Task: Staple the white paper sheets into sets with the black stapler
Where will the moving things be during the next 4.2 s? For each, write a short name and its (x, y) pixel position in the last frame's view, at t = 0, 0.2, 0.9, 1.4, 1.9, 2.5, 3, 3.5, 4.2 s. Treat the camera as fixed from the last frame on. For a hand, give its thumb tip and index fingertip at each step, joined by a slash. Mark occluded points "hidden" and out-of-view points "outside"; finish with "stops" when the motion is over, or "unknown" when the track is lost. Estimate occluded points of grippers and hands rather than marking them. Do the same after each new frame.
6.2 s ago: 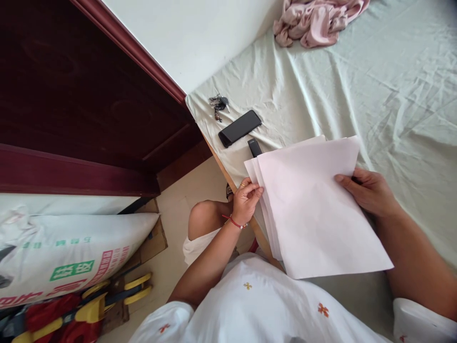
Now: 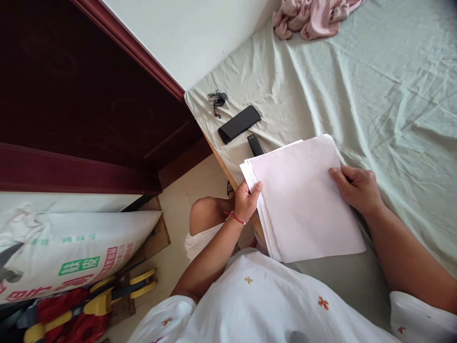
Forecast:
stack of white paper sheets: (304, 199) (302, 197) (301, 200) (301, 201) (301, 199) (307, 205) (275, 182) (263, 157) (264, 138)
left hand: (262, 181)/(262, 179) (260, 181)/(260, 178) (261, 181)/(260, 178) (261, 182)/(261, 177) (261, 181)/(260, 177) (261, 182)/(260, 177) (234, 171)/(230, 171) (214, 165)/(214, 158) (217, 153)/(223, 144)
right hand: (330, 170)/(352, 185) (327, 169)/(348, 185) (330, 170)/(351, 185) (329, 171)/(350, 185) (332, 168)/(335, 156) (327, 172)/(327, 163) (324, 175)/(322, 173) (368, 178)/(322, 166) (337, 200)/(300, 181)

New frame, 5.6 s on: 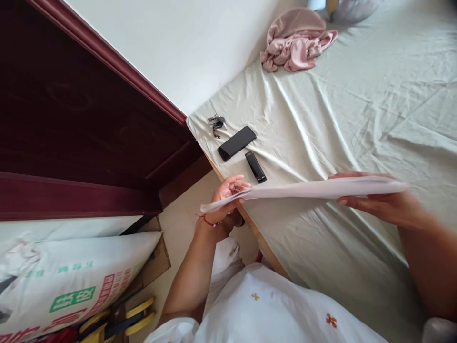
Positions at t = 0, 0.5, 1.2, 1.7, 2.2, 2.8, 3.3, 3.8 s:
stack of white paper sheets: (303, 190) (300, 183) (301, 175) (301, 190) (319, 221) (315, 218) (318, 216) (320, 216)
left hand: (245, 200)/(240, 184) (248, 200)/(239, 188) (246, 190)/(250, 196) (257, 199)/(248, 220) (263, 189)/(254, 194) (253, 184)/(257, 182) (254, 182)/(250, 169) (248, 185)/(258, 171)
right hand: (336, 201)/(331, 184) (324, 202)/(321, 187) (322, 189)/(321, 180) (348, 176)/(352, 152) unknown

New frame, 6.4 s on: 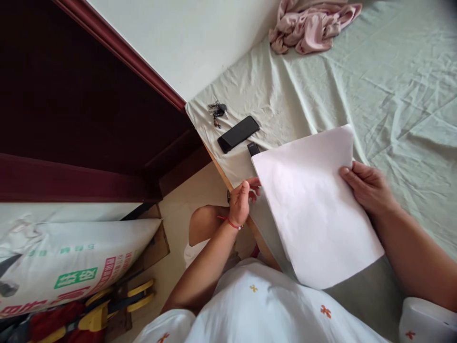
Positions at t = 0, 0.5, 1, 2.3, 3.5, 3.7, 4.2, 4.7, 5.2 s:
stack of white paper sheets: (316, 206) (311, 210) (312, 204) (316, 213) (314, 215) (313, 216) (314, 213) stops
left hand: (244, 181)/(260, 182) (257, 191)/(261, 205) (270, 191)/(263, 198) (258, 187)/(260, 193) (255, 185)/(260, 181) (255, 185)/(258, 176) (258, 186)/(259, 176) (256, 186)/(260, 181) (257, 186)/(260, 181)
right hand: (338, 171)/(332, 174) (331, 174)/(344, 186) unknown

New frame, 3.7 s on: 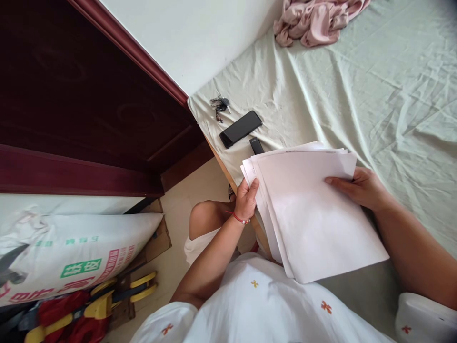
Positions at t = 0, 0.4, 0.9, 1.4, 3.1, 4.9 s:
stack of white paper sheets: (314, 212) (316, 208) (316, 209) (316, 208) (281, 166) (325, 200)
left hand: (257, 179)/(260, 171) (260, 180)/(261, 171) (258, 181)/(261, 176) (259, 181)/(262, 176) (236, 172)/(233, 166) (252, 190)/(252, 174)
right hand: (325, 181)/(332, 186) (323, 179)/(326, 176) (325, 177)/(329, 180) (325, 178)/(328, 175) (359, 186)/(319, 170) (349, 188)/(335, 175)

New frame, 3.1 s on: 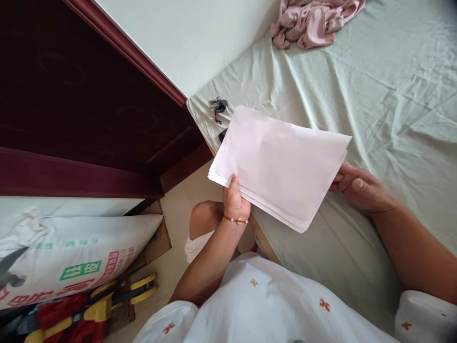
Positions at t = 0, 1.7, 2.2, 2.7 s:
stack of white paper sheets: (278, 166) (322, 198) (316, 178) (312, 159)
left hand: (235, 172)/(232, 166) (251, 190)/(250, 174) (251, 187)/(244, 181) (247, 183)/(242, 178)
right hand: (354, 184)/(316, 170) (344, 187)/(331, 173) (329, 187)/(329, 181) (326, 183)/(328, 166)

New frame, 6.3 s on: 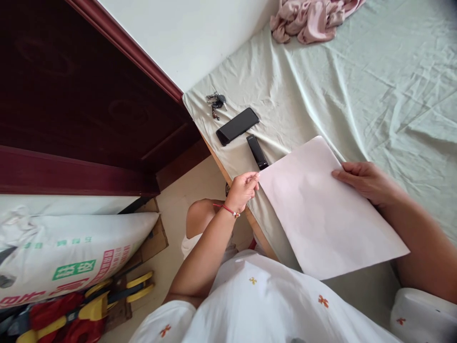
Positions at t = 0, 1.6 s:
left hand: (263, 172)/(260, 179) (258, 165)/(263, 155)

